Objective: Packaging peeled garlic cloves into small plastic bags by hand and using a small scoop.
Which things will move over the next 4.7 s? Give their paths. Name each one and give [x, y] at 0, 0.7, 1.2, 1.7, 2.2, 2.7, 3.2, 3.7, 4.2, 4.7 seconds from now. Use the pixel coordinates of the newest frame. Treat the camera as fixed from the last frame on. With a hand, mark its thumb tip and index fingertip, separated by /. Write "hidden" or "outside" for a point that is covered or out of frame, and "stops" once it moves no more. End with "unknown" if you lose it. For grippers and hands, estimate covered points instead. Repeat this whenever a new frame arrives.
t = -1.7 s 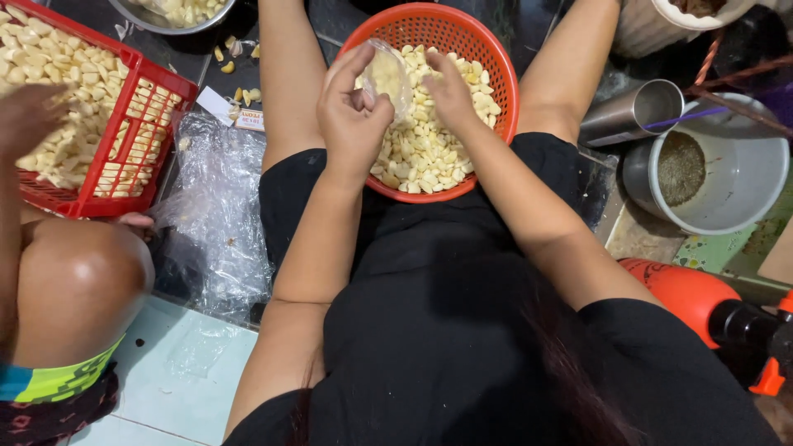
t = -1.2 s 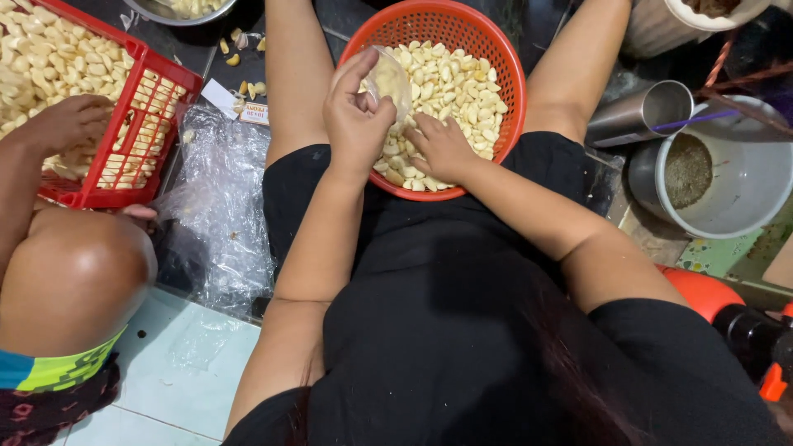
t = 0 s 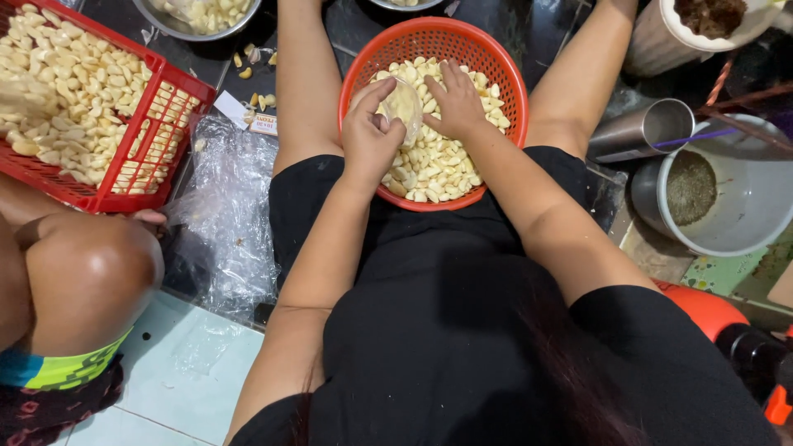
small clear plastic bag of garlic: [400, 108] [403, 108] [401, 108] [404, 115] [434, 108] [430, 112] [428, 110] [429, 126] [409, 146] [412, 128]
handful of peeled garlic cloves: hidden hidden hidden [449, 100] [482, 65] [463, 74] [477, 76] hidden hidden hidden
left hand: [394, 122]/[393, 81] [385, 123]/[394, 90] [383, 123]/[390, 89] [387, 128]/[391, 91] [420, 120]/[427, 83] [421, 122]/[427, 86] [414, 120]/[419, 84] [418, 134]/[424, 99] [414, 125]/[413, 120] [406, 102]/[398, 88]
right hand: [421, 117]/[425, 74] [420, 116]/[433, 85] [422, 112]/[438, 101] [428, 98]/[438, 86] [504, 39]/[491, 38] [478, 57]/[477, 55] [494, 52]/[497, 65] [429, 116]/[429, 116] [421, 118]/[427, 108] [445, 67]/[445, 70]

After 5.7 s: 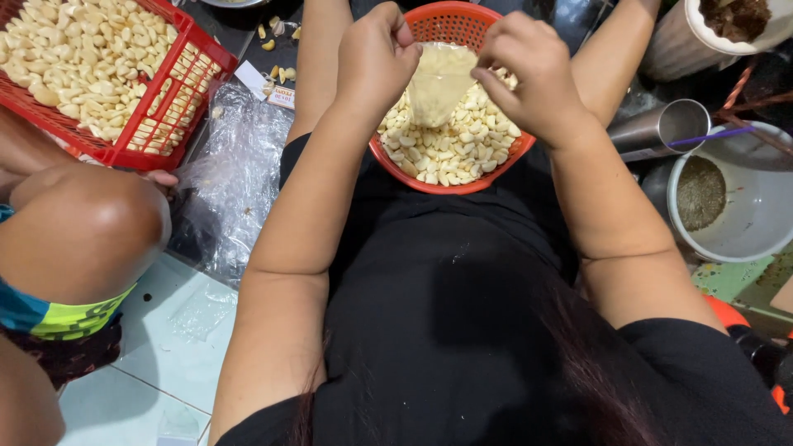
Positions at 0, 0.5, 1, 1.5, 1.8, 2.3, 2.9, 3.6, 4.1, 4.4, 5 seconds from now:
small clear plastic bag of garlic: [437, 87] [436, 101] [433, 122] [449, 89] [496, 84] [461, 143] [476, 152] [414, 107] [416, 109] [448, 128] [467, 139]
left hand: [414, 46]/[401, 47] [449, 48]/[431, 14] [467, 146]/[463, 94] [454, 133]/[460, 137] outside [441, 144]/[442, 140] [490, 123]/[486, 129] [393, 74]/[395, 80] [404, 76]/[400, 80] [452, 111]/[450, 109] [414, 112]/[458, 109]
right hand: [471, 68]/[484, 66] [433, 63]/[416, 52] [418, 91]/[397, 97] [471, 180]/[468, 183] [453, 142]/[417, 118] [507, 124]/[504, 121] [538, 85]/[539, 69] [407, 143]/[403, 157] [415, 138]/[410, 148] [470, 92]/[470, 104] [470, 93]/[476, 95]

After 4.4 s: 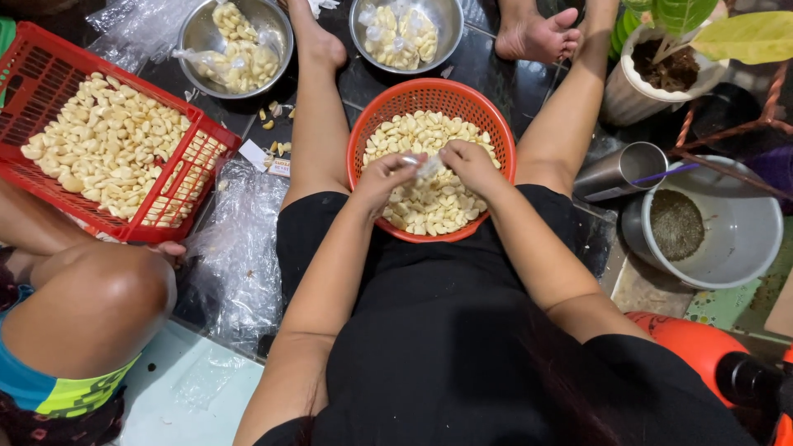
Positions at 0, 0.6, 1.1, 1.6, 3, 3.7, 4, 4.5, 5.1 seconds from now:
small clear plastic bag of garlic: [424, 183] [441, 191] [444, 199] [431, 171] [427, 187] [424, 184] [424, 180] [426, 166] [420, 165]
left hand: [422, 169]/[421, 168] [390, 173]/[431, 167] [419, 188]/[442, 188] [441, 204]/[429, 198] [445, 221]/[430, 212] [442, 230]/[429, 213] [442, 219]/[431, 206] [442, 197]/[435, 165] [417, 204]/[426, 147]
right hand: [441, 151]/[443, 161] [440, 153]/[446, 153] [429, 161]/[434, 160] [422, 181]/[434, 179] [432, 194]/[431, 184] [430, 198]/[428, 177] [429, 191]/[431, 169] [442, 152]/[443, 133] [423, 154]/[420, 126]

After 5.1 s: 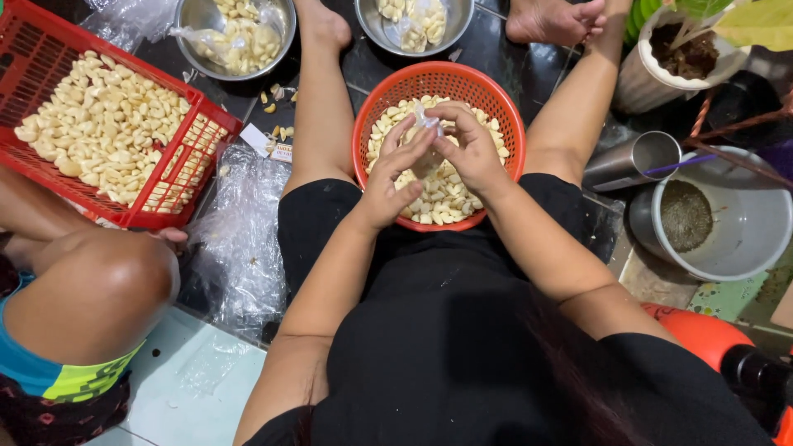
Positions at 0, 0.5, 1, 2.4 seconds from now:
small clear plastic bag of garlic: [428, 149] [415, 158] [408, 167] hidden
left hand: [425, 190]/[434, 130] [431, 185]/[438, 141] [426, 171]/[423, 136] [332, 118]/[332, 110]
right hand: [431, 138]/[428, 108] [430, 145]/[416, 126] [416, 147]/[401, 145] [422, 161]/[425, 133]

